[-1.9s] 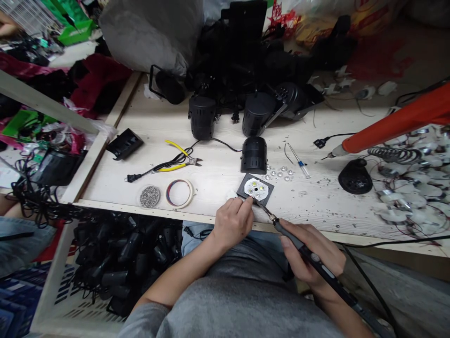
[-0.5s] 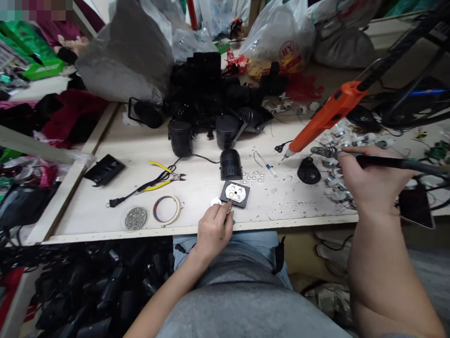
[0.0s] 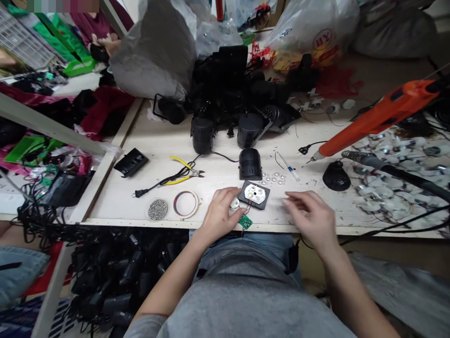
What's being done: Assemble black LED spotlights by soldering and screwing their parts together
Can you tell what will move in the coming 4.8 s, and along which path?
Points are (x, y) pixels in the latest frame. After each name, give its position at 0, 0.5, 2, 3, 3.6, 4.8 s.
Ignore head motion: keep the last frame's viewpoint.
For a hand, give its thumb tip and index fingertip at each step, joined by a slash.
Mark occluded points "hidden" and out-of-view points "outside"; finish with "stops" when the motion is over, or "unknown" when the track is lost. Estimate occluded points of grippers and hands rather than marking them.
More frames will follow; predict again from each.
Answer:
white plastic lens cover: (234, 203) (237, 208) hidden (236, 188) (253, 187) (246, 190)
left hand: (243, 207)/(243, 191) (242, 212)/(244, 193) (242, 208)/(244, 190) (243, 191)/(233, 182) (248, 195)/(251, 190) (246, 203)/(254, 200)
right hand: (287, 198)/(286, 192) (255, 202)/(253, 191) (255, 197)/(248, 188) (254, 195)/(248, 183) (265, 187)/(259, 181) (255, 193)/(243, 192)

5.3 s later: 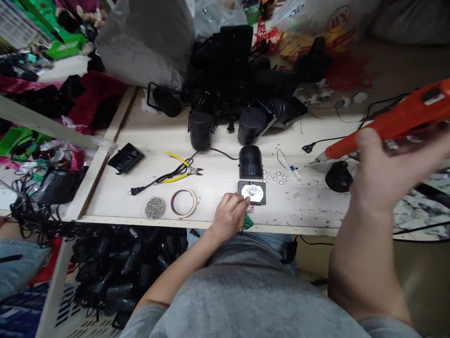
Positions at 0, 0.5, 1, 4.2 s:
orange electric screwdriver: (390, 118) (414, 187) (355, 214) (359, 188)
left hand: (246, 205)/(255, 200) (226, 202)/(232, 199) (156, 207)/(153, 208) (248, 203)/(253, 203)
right hand: (352, 132)/(396, 109) (336, 182)/(350, 172) (321, 202)/(341, 189) (334, 215)/(299, 164)

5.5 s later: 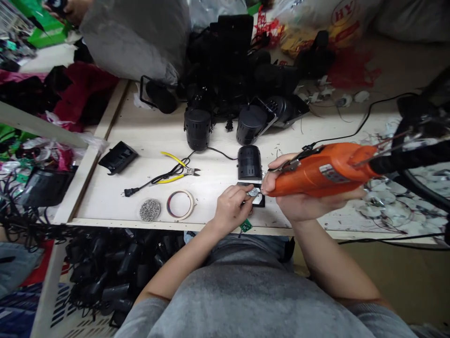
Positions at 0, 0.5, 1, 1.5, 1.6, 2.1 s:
orange electric screwdriver: (320, 172) (392, 227) (388, 265) (358, 237) (352, 205) (294, 177)
left hand: (252, 196)/(251, 202) (249, 199)/(246, 203) (249, 198)/(245, 213) (254, 209)/(251, 219) (264, 224)/(255, 224) (254, 200)/(246, 185)
right hand: (367, 198)/(276, 170) (437, 244)/(348, 187) unknown

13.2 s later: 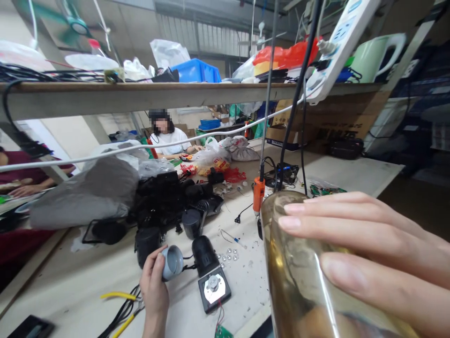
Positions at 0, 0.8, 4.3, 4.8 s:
amber translucent drinking bottle: (313, 277) outside (334, 208) (334, 208)
light blue bottle cap: (176, 267) (213, 332) hidden hidden
right hand: (316, 293)/(308, 263) outside/(262, 295) unknown

